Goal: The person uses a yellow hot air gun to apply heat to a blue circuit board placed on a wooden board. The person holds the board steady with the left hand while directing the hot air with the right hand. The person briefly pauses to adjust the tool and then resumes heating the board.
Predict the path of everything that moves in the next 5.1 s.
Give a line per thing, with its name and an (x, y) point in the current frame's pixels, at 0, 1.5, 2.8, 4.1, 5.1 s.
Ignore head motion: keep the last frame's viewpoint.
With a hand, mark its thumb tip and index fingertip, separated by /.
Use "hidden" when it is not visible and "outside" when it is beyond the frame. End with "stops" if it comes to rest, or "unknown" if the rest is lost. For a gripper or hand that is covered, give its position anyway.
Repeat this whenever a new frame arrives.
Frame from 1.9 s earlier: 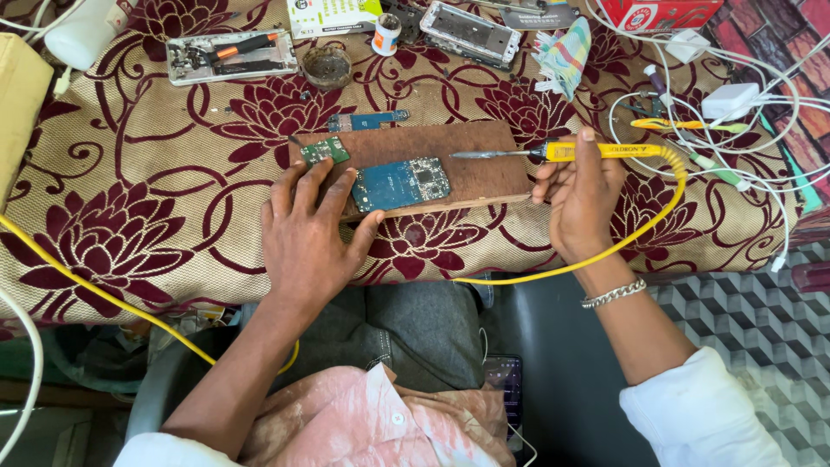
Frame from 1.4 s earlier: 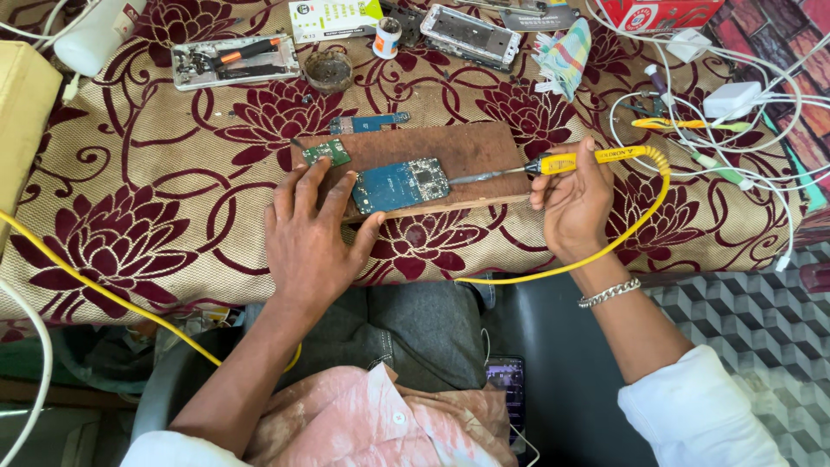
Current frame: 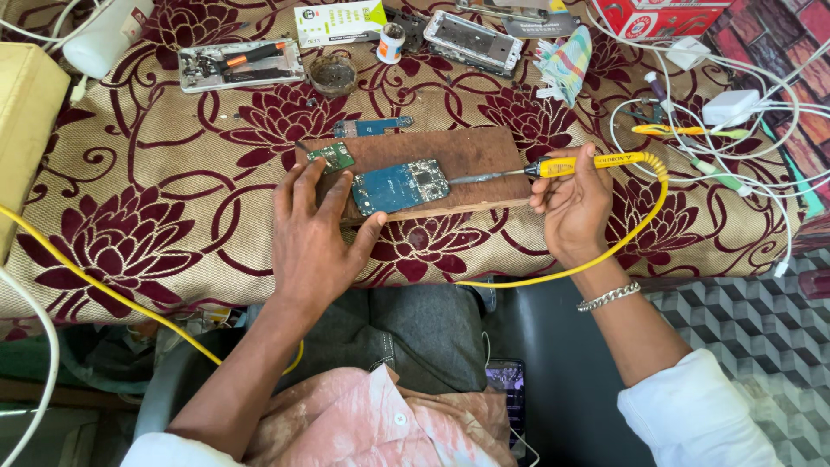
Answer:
right hand: (598, 146)/(558, 159) (579, 147)/(547, 159) (563, 148)/(547, 163) stops

